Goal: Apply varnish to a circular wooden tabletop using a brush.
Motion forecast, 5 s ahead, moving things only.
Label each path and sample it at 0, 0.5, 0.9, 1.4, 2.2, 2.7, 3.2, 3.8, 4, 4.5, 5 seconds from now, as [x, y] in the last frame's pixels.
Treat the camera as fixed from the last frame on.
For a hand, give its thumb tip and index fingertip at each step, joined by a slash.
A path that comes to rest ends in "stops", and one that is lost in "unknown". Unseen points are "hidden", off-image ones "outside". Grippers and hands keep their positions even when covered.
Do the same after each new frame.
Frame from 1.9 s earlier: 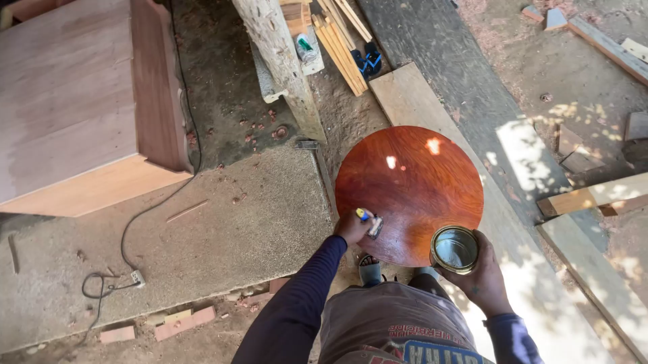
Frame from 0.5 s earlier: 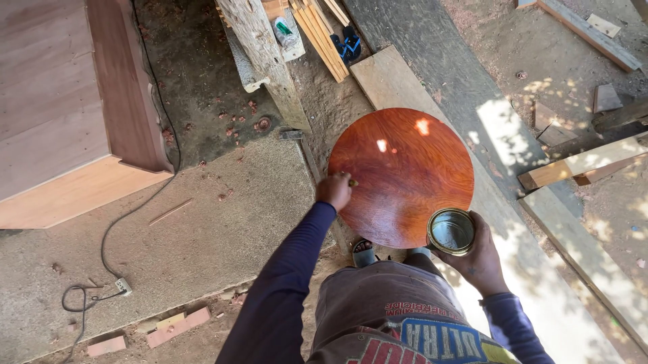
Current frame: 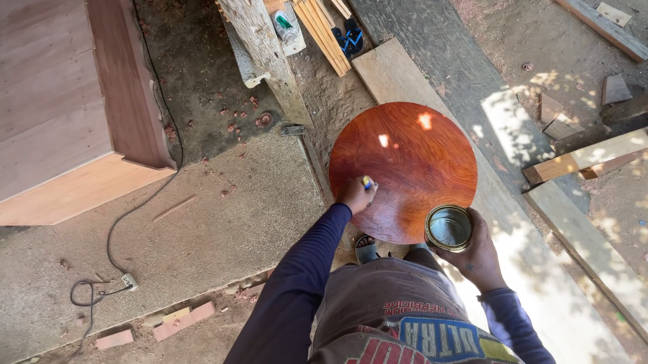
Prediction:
paintbrush with blue and yellow handle: [368, 185] [338, 169] [370, 187] [335, 166] [361, 190] [354, 180] [377, 203] [405, 220] [404, 221] [401, 241] [400, 241]
open metal varnish can: [449, 229] [449, 227] [448, 227] [448, 228] [448, 227] [446, 227] [437, 218] [415, 216] [412, 223] [406, 237] [405, 238]
left hand: [375, 188]/[373, 187] [340, 168]/[337, 167] [372, 188]/[369, 189] [341, 169]/[339, 168] [367, 190]/[367, 189] [354, 181]/[351, 182] [382, 203]/[379, 202] [410, 225]/[406, 217] [408, 226]/[406, 216] [408, 242]/[407, 232] [406, 241]/[405, 231]
right hand: [432, 250]/[469, 208] [432, 248]/[468, 208] [431, 249]/[466, 207] [432, 250]/[467, 209] [430, 249]/[467, 208] [429, 250]/[467, 208] [421, 241]/[458, 199] [406, 241]/[435, 193] [402, 249]/[427, 198] [399, 261]/[414, 211] [399, 262]/[410, 213]

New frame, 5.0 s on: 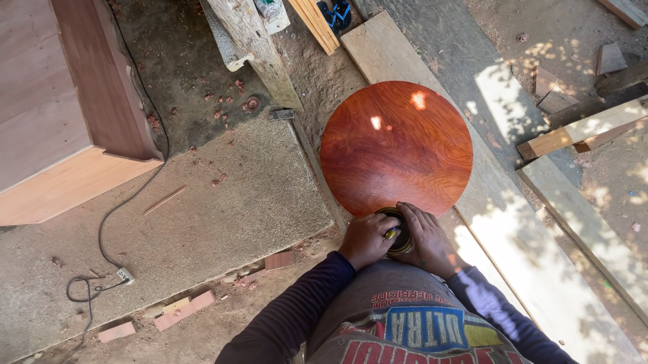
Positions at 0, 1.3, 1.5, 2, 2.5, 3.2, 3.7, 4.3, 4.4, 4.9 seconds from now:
paintbrush with blue and yellow handle: [392, 233] [389, 221] [359, 203] [339, 195] [379, 228] [330, 175] [385, 212] [341, 165] [345, 168] [342, 183]
open metal varnish can: [397, 230] [416, 217] [430, 216] [431, 218] [433, 215] [434, 217] [435, 218] [438, 219] [437, 217] [436, 204]
left hand: [399, 233]/[398, 223] [392, 221]/[393, 219] [362, 199]/[364, 198] [345, 195]/[344, 192] [378, 231]/[378, 222] [334, 176]/[331, 173] [390, 216]/[386, 210] [344, 165]/[340, 165] [347, 167]/[342, 166] [344, 181]/[337, 179]
right hand: [392, 254]/[402, 204] [410, 244]/[430, 192] [419, 240]/[443, 193] [419, 243]/[446, 196] [421, 241]/[450, 193] [422, 243]/[451, 195] [423, 242]/[450, 195] [429, 242]/[453, 196] [429, 240]/[450, 194] [432, 229]/[444, 179]

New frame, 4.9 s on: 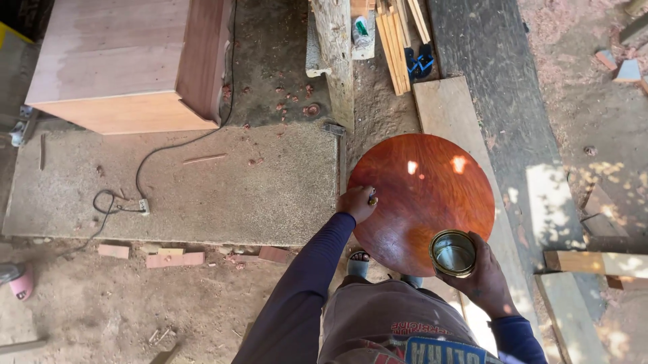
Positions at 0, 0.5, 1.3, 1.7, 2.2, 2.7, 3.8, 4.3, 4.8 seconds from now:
paintbrush with blue and yellow handle: [373, 198] [379, 225] [362, 210] [374, 204] [387, 207] [358, 159] [364, 150] [396, 185] [362, 166]
left hand: [375, 197]/[370, 193] [382, 236]/[377, 218] [372, 210]/[368, 214] [377, 202]/[368, 200] [395, 206]/[392, 210] [360, 160]/[356, 161] [370, 155]/[364, 154] [400, 187]/[395, 187] [369, 170]/[365, 172]
right hand: [439, 275]/[472, 234] [448, 278]/[467, 230] [455, 281]/[469, 232] [440, 274]/[464, 228] [434, 267]/[469, 228] [435, 267]/[474, 231] [433, 270]/[473, 236] stops

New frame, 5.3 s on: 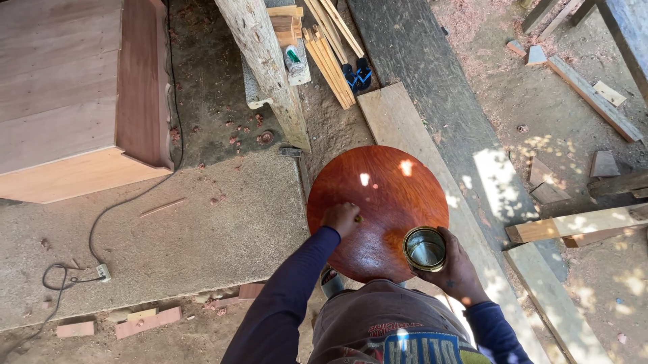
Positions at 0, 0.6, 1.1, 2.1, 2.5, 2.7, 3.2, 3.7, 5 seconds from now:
paintbrush with blue and yellow handle: [356, 217] [338, 203] [345, 208] [336, 217] [356, 239] [339, 226] [347, 237] [349, 233] [323, 223]
left hand: [359, 220]/[355, 215] [347, 208]/[345, 209] [348, 207]/[342, 207] [339, 219]/[333, 216] [366, 243]/[361, 243] [350, 229]/[345, 233] [350, 237]/[345, 231] [359, 237]/[355, 238] [328, 223]/[323, 229]
right hand: [415, 272]/[441, 227] [415, 271]/[441, 226] [415, 270]/[442, 225] [418, 269]/[438, 222] [415, 265]/[433, 218] [416, 266]/[433, 219] [414, 269]/[433, 220] [414, 268]/[431, 220] [408, 266]/[427, 219]

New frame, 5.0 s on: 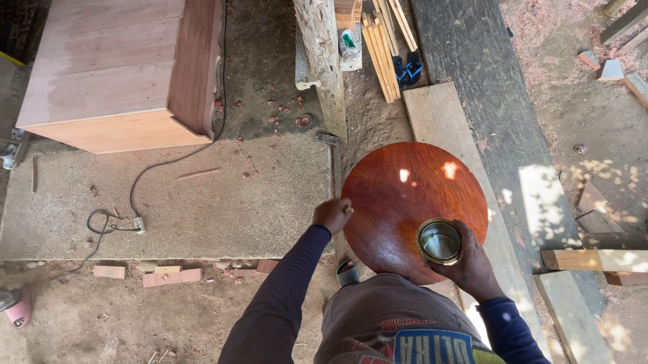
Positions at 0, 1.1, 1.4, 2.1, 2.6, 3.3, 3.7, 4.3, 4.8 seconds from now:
paintbrush with blue and yellow handle: [348, 208] [405, 236] [401, 232] [402, 237] [410, 250] [366, 230] [360, 233] [373, 252] [360, 247]
open metal varnish can: [440, 242] [410, 228] [411, 230] [409, 234] [414, 237] [454, 239] [465, 237] stops
left hand: [353, 210]/[347, 215] [416, 238]/[413, 227] [410, 232]/[405, 223] [409, 237]/[404, 227] [419, 253]/[419, 242] [371, 228]/[371, 225] [364, 233]/[360, 230] [376, 252]/[375, 247] [367, 248]/[364, 251]
right hand: [428, 264]/[456, 221] [404, 255]/[427, 203] [400, 255]/[424, 205] [400, 259]/[419, 208] [412, 262]/[427, 212] [450, 264]/[466, 216] [463, 263]/[475, 213] stops

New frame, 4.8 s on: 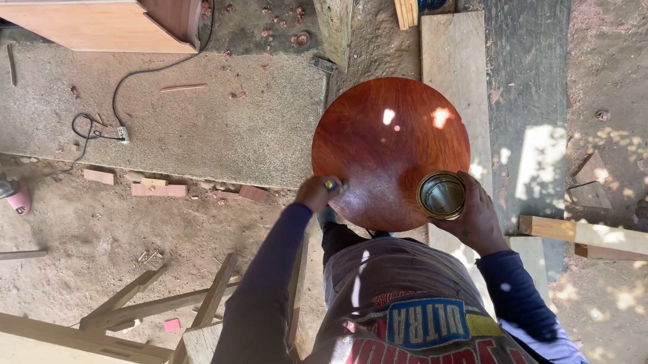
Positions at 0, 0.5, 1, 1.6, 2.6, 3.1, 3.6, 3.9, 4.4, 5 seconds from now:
paintbrush with blue and yellow handle: [334, 186] [349, 207] [328, 183] [356, 199] [348, 161] [341, 159] [358, 206] [346, 196] [378, 204] [355, 198]
open metal varnish can: [442, 196] [443, 193] [444, 193] [447, 197] [446, 203] [449, 201] [458, 199] [464, 199] [469, 201] [472, 198]
left hand: [342, 188]/[339, 191] [351, 211]/[355, 201] [335, 184]/[333, 185] [357, 200]/[357, 194] [350, 160]/[347, 160] [348, 167]/[346, 167] [363, 207]/[366, 199] [356, 197]/[353, 191] [383, 209]/[377, 202] [357, 204]/[361, 186]
right hand: [431, 220]/[461, 173] [432, 218]/[462, 170] [431, 219]/[462, 170] [431, 221]/[471, 177] [423, 223]/[473, 188] [430, 224]/[474, 181] [442, 225]/[480, 177] [446, 223]/[488, 178] [451, 225]/[494, 181] [453, 223]/[498, 178]

